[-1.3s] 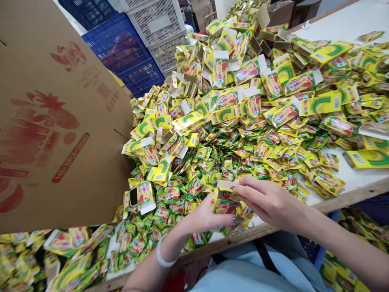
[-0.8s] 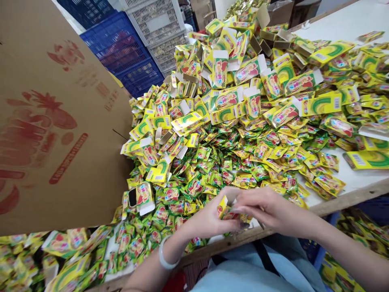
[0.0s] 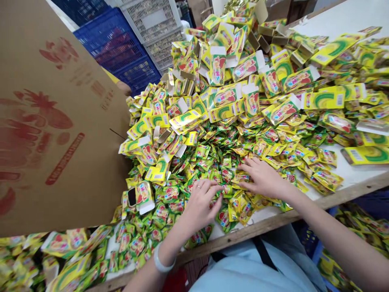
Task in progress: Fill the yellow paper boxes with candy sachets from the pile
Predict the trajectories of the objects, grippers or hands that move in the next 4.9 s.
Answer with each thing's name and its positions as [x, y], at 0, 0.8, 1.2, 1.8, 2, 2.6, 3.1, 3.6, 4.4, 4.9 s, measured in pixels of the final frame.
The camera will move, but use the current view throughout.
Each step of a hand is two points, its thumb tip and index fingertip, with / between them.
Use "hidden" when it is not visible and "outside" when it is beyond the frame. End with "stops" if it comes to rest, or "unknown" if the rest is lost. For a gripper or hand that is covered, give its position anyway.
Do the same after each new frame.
yellow paper candy box: [186, 119] [186, 119] [186, 119] [186, 119] [186, 119] [200, 155] [201, 181] [229, 198] [282, 161] hidden
small stack of candy sachets: hidden [240, 174] [236, 178] [230, 179] [232, 180] [235, 189] [249, 190] [235, 191] hidden hidden
left hand: [218, 196]/[222, 190] [225, 173]/[225, 175] [228, 173]/[233, 171] [223, 178]/[226, 167] [220, 182]/[223, 166] [178, 160]/[181, 160] [218, 185]/[222, 177] [243, 209]/[243, 194] [240, 214]/[241, 184] [228, 187]/[235, 180]
right hand: [237, 183]/[239, 175] [248, 165]/[244, 171] [244, 168]/[235, 171] [229, 181]/[224, 165] [230, 184]/[225, 181] [235, 191]/[229, 186] [244, 197]/[238, 192] [247, 189]/[230, 193] [299, 163]/[292, 165] [248, 181]/[246, 184]

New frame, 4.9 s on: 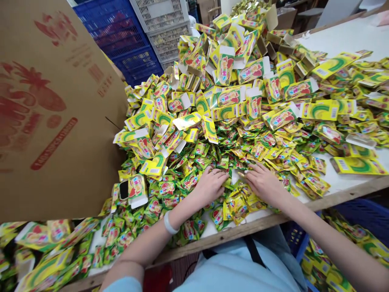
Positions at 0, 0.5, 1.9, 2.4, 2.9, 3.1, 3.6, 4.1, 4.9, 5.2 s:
yellow paper candy box: [210, 130] [210, 130] [232, 186] [237, 199] [335, 104] hidden hidden hidden hidden hidden
yellow paper candy box: [187, 122] [187, 122] [187, 122] [187, 122] [187, 122] [187, 122] [187, 122] [187, 122] [212, 133] [231, 160]
small stack of candy sachets: hidden [234, 181] [242, 175] hidden hidden hidden hidden hidden hidden hidden
small stack of candy sachets: hidden hidden hidden hidden hidden hidden [229, 175] [235, 173] [248, 178] [241, 180]
left hand: [224, 186]/[231, 179] [229, 177]/[232, 184] [250, 204]/[238, 169] [251, 220]/[245, 180] [225, 191]/[234, 175] [222, 186]/[227, 176] [221, 165]/[224, 171] [228, 169]/[230, 164] [210, 142]/[205, 126] [231, 186]/[229, 150]
right hand: [244, 182]/[241, 184] [241, 181]/[246, 187] [245, 182]/[235, 179] [251, 197]/[251, 209] [329, 122]/[339, 107] [256, 176]/[254, 163] [239, 174]/[241, 179] [233, 177]/[230, 167] [253, 178]/[239, 173] [237, 187]/[231, 182]

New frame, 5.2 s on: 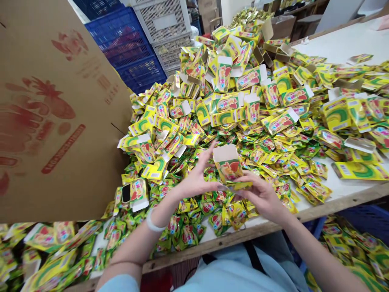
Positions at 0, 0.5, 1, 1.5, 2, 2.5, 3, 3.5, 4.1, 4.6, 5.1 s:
yellow paper candy box: [228, 165] [229, 182] [231, 188] [235, 191] [239, 196] [362, 105] hidden hidden hidden hidden hidden
yellow paper candy box: hidden hidden hidden hidden hidden hidden hidden hidden hidden [216, 161] [218, 178]
small stack of candy sachets: [239, 185] [252, 169] [238, 180] [240, 183] hidden hidden hidden hidden hidden hidden hidden
small stack of candy sachets: hidden hidden hidden hidden hidden hidden [211, 175] [222, 170] [233, 170] [240, 180] [241, 185]
left hand: [228, 191]/[227, 154] [243, 197]/[241, 175] [244, 207]/[240, 167] [244, 214]/[241, 170] [248, 219]/[242, 173] [207, 195]/[220, 176] [207, 177]/[217, 177] [215, 172]/[215, 163] [198, 157]/[202, 151] [210, 183]/[215, 178] [229, 194]/[229, 176]
right hand: [235, 191]/[229, 187] [253, 178]/[252, 169] [244, 186]/[238, 182] [246, 189]/[246, 187] [247, 212]/[239, 211] [325, 122]/[329, 109] [224, 185]/[217, 177] [231, 172]/[233, 175] [233, 175]/[233, 176] [242, 180]/[235, 179] [247, 185]/[241, 185]

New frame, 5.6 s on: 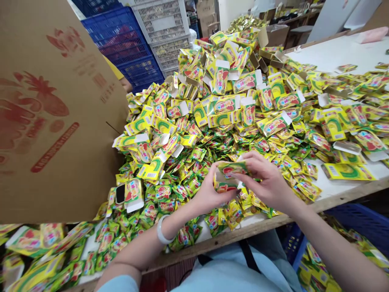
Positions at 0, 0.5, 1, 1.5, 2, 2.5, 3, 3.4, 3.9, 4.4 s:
yellow paper candy box: [224, 180] [227, 183] [233, 193] hidden hidden hidden hidden hidden hidden hidden
yellow paper candy box: hidden hidden [188, 140] [188, 140] [188, 140] [188, 140] [188, 140] [188, 140] [214, 166] [230, 187]
small stack of candy sachets: [233, 169] [231, 177] hidden hidden hidden hidden hidden hidden hidden hidden
small stack of candy sachets: hidden hidden hidden hidden [228, 177] [232, 176] [226, 169] [242, 170] [236, 187] [273, 174]
left hand: [240, 192]/[230, 167] [238, 197]/[232, 166] [236, 206]/[230, 169] [208, 174]/[206, 167] [220, 168]/[219, 164] [221, 170]/[220, 159] [222, 167]/[224, 159] [192, 145]/[184, 130] [212, 187]/[217, 177] [245, 191]/[238, 186]
right hand: [237, 174]/[237, 175] [239, 182]/[233, 183] [249, 190]/[248, 197] [247, 196]/[244, 185] [237, 181]/[245, 176] [240, 173]/[244, 175] [229, 176]/[232, 159] [243, 168]/[243, 165] [241, 184]/[237, 181] [270, 177]/[267, 171]

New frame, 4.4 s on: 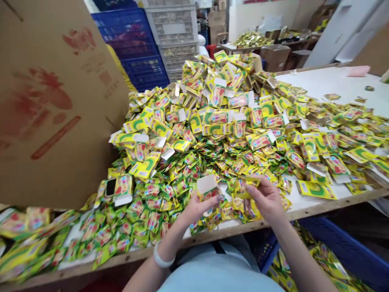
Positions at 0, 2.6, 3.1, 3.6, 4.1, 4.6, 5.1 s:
yellow paper candy box: [208, 193] hidden [267, 212] [230, 189] [205, 174] [230, 181] [252, 149]

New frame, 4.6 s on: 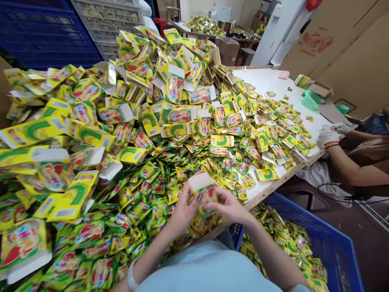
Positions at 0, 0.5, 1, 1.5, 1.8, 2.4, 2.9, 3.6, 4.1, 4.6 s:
yellow paper candy box: [204, 197] [219, 151] [221, 154] stops
yellow paper candy box: [131, 155] [131, 155] [131, 155] [131, 155] [135, 161] [140, 178] [150, 181] [173, 201] [183, 211] [186, 212]
small stack of candy sachets: hidden hidden [218, 176] [202, 189] [207, 186] [203, 190] [206, 192] [211, 182] [194, 199] hidden
left hand: [202, 194]/[199, 177] [224, 176]/[232, 168] [212, 170]/[215, 170] [199, 192]/[197, 189] [151, 167]/[146, 156] [148, 184]/[128, 178] [153, 192]/[155, 181] [186, 212]/[188, 202] [194, 221]/[189, 195] [196, 228]/[193, 197]
right hand: [210, 201]/[206, 195] [236, 160]/[234, 153] [227, 174]/[224, 172] [200, 197]/[198, 184] [206, 191]/[206, 183] [203, 196]/[205, 189] [207, 196]/[205, 191] [210, 183]/[209, 181] [193, 201]/[187, 206] [194, 203]/[191, 209]

